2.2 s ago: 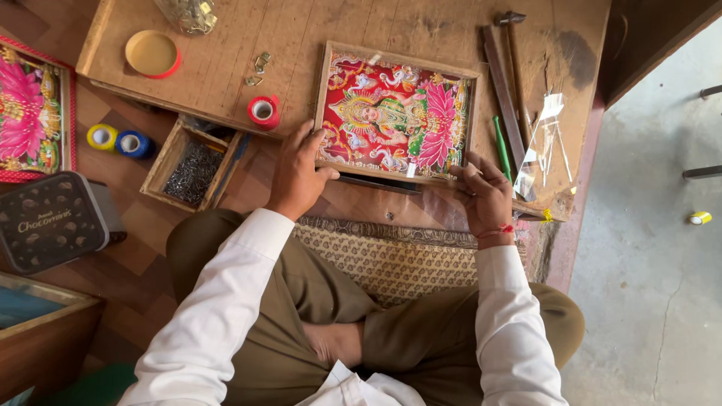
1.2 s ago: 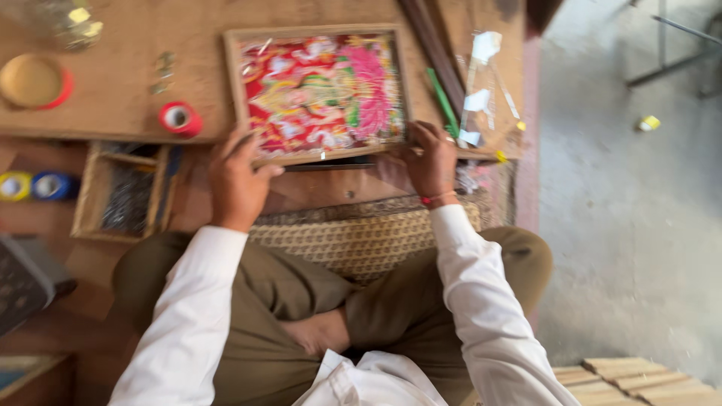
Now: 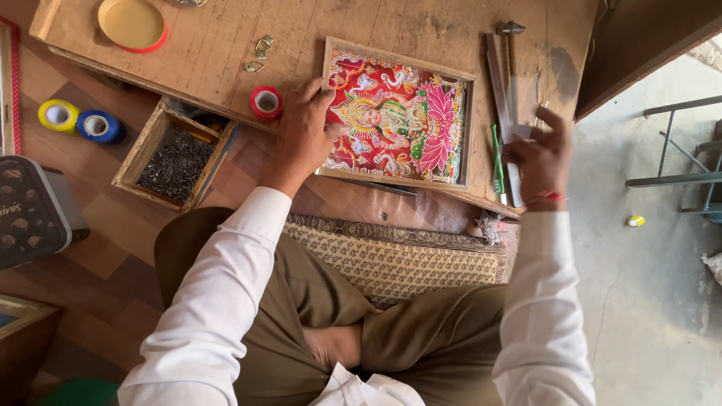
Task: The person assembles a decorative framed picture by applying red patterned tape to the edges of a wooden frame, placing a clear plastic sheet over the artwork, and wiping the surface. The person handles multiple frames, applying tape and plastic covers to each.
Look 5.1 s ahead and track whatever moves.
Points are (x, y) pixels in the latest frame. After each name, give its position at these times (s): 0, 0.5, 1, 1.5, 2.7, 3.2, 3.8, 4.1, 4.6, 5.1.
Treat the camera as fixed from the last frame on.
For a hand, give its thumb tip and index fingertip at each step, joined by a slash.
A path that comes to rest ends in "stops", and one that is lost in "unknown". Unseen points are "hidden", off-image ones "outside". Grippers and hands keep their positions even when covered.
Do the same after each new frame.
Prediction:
thin clear glass strip: (522, 118) hidden hidden hidden hidden (432, 198) (426, 199) (395, 199) (369, 186) (454, 156)
left hand: (339, 129)/(331, 91) (342, 133)/(334, 93) (341, 132)/(334, 95) (322, 115)/(334, 95) (332, 137)/(322, 96) (328, 131)/(323, 97) (330, 129)/(326, 96) (322, 117)/(330, 95) stops
right hand: (517, 142)/(536, 112) (389, 151)/(412, 121) (379, 149)/(400, 123) (360, 211)/(383, 177) (404, 173)/(431, 152) (426, 207)/(454, 187) (417, 215)/(448, 193) (377, 204)/(405, 175) (362, 197)/(388, 167) (340, 212)/(364, 178)

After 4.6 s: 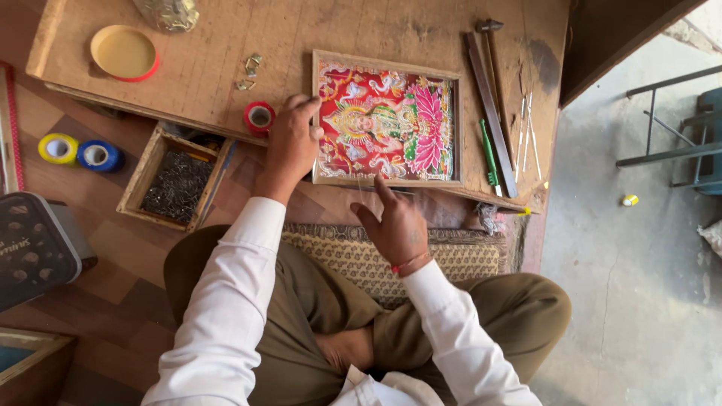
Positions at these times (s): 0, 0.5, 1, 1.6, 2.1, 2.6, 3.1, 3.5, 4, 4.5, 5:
crumpled white rag: (489, 218) (489, 218) (489, 218) hidden hidden (409, 211) (423, 220) (425, 213) (418, 214) (435, 231) (421, 219)
thin clear glass strip: (367, 189) (447, 152) (521, 118) hidden hidden hidden hidden hidden hidden hidden hidden
left hand: (316, 129)/(318, 99) (314, 125)/(319, 98) (300, 123)/(307, 98) (305, 129)/(303, 101) (298, 129)/(294, 105) (278, 150)/(286, 127) (376, 219)/(384, 204) (394, 203)/(395, 194) (411, 218)/(414, 203) (424, 210)/(396, 177) (403, 176)/(413, 169)
right hand: (361, 201)/(384, 169) (341, 217)/(361, 182) (499, 129)/(533, 108) (461, 229)/(468, 199) (432, 206)/(432, 209) (372, 199)/(376, 183) (441, 207)/(434, 194) (392, 224)/(400, 207) (422, 243)/(421, 192) (437, 207)/(428, 206) (407, 215)/(422, 175)

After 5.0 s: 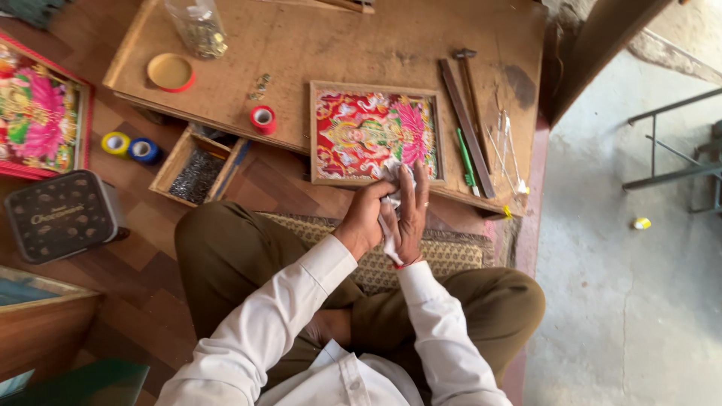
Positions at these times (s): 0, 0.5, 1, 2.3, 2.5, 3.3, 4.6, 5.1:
wooden frame with goddess picture: (375, 134) (373, 143) (382, 148) (380, 142) (378, 143) stops
crumpled white rag: (393, 203) (428, 110) (338, 100) (356, 166) (427, 167) (428, 94) (401, 97) (393, 166)
left hand: (392, 181)/(401, 175) (323, 144)/(321, 89) (313, 138)/(320, 88) (317, 154)/(323, 85) (316, 152)/(322, 85) (308, 160)/(315, 90) (313, 156)/(319, 91) (304, 153)/(312, 87)
right hand: (386, 206)/(401, 172) (410, 114)/(426, 93) (320, 138)/(321, 112) (342, 208)/(338, 180) (410, 192)/(410, 177) (386, 114)/(420, 93) (375, 123)/(392, 101) (363, 211)/(357, 186)

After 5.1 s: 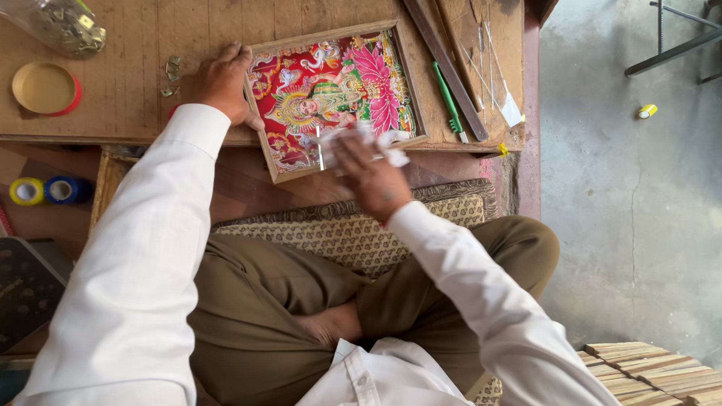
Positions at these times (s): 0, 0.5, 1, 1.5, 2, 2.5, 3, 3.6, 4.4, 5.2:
clear cover sheet: (337, 108) (336, 103) (331, 103) (346, 64) (341, 89) (336, 100) (331, 102) stops
crumpled white rag: (361, 144) (432, 155) (428, 178) (488, 177) (488, 177) (488, 177) (488, 177) (488, 177) (471, 165) (438, 192)
left hand: (260, 132)/(244, 47) (261, 119)/(238, 34) (324, 152)/(329, 128) (289, 1)/outside (299, 16)/(301, 17) (305, 60)/(299, 26) (279, 170)/(266, 144) (286, 167)/(269, 144) (283, 158)/(272, 151) (335, 180)/(344, 160)
right hand: (344, 182)/(330, 156) (429, 156)/(423, 143) (376, 178)/(382, 152) (392, 137)/(401, 121) (409, 143)/(418, 118) (412, 144)/(419, 126) (414, 133)/(417, 121) (412, 138)/(417, 127) (416, 166)/(465, 135) (342, 198)/(340, 183)

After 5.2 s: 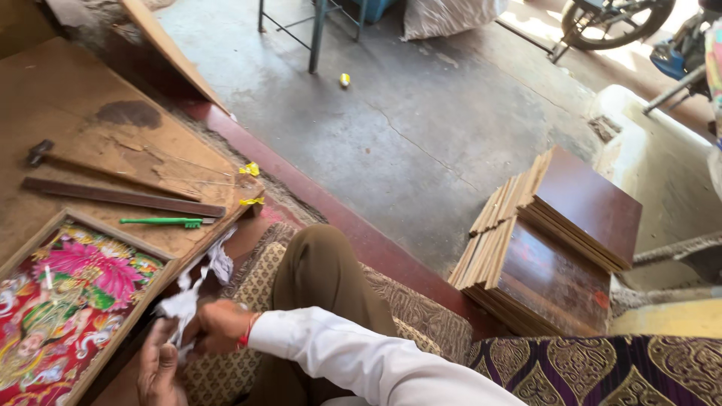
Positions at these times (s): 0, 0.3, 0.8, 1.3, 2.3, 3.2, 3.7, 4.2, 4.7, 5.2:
wooden frame with goddess picture: (62, 310) (62, 310) (62, 310) (62, 310) (62, 310) (82, 304) (78, 306) (78, 304) (71, 308) (66, 315)
clear cover sheet: (68, 315) (68, 315) (68, 315) (68, 315) (68, 315) (109, 297) (108, 297) (112, 293) (109, 294) (109, 303)
crumpled white rag: (184, 302) (191, 344) (187, 341) (171, 375) (132, 392) (4, 278) outside outside (107, 262) outside
left hand: (166, 347)/(165, 322) (187, 349)/(187, 339) (160, 348)/(164, 341) (178, 343)/(172, 340) (177, 324)/(183, 314) (54, 370)/outside (55, 372)/outside (29, 369)/outside (47, 378)/outside (41, 382)/outside
right hand: (195, 349)/(181, 340) (194, 354)/(184, 307) (219, 323)/(210, 307) (199, 317)/(200, 295) (199, 361)/(182, 343) (97, 304)/(88, 256) (66, 290)/(48, 238) (29, 400)/outside (152, 299)/(139, 247) (49, 326)/(25, 268)

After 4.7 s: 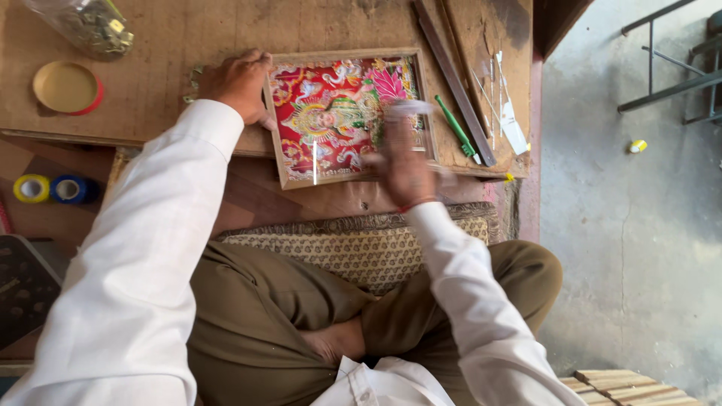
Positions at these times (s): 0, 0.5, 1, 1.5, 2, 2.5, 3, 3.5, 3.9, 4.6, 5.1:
clear cover sheet: (353, 124) (347, 128) (345, 126) (348, 119) (341, 121) (333, 123) (347, 119) (347, 117) (352, 114) (346, 116) (336, 117)
crumpled white rag: (406, 115) (358, 55) (440, 125) (270, 171) (433, 181) (454, 183) (477, 197) stops
left hand: (274, 131)/(266, 53) (269, 129)/(261, 58) (274, 127)/(265, 58) (273, 123)/(264, 56) (265, 124)/(264, 54) (265, 123)/(256, 46) (289, 181)/(276, 147) (288, 175)/(278, 153) (298, 175)/(274, 140) (292, 179)/(277, 150) (279, 186)/(263, 150)
right hand: (367, 156)/(396, 113) (314, 106)/(339, 54) (391, 158)/(425, 123) (295, 220)/(273, 195) (428, 178)/(432, 163) (461, 174)/(489, 180) (419, 162)/(421, 140) (421, 156)/(424, 145) (427, 156)/(430, 144) (420, 157)/(426, 146) (408, 155)/(413, 145)

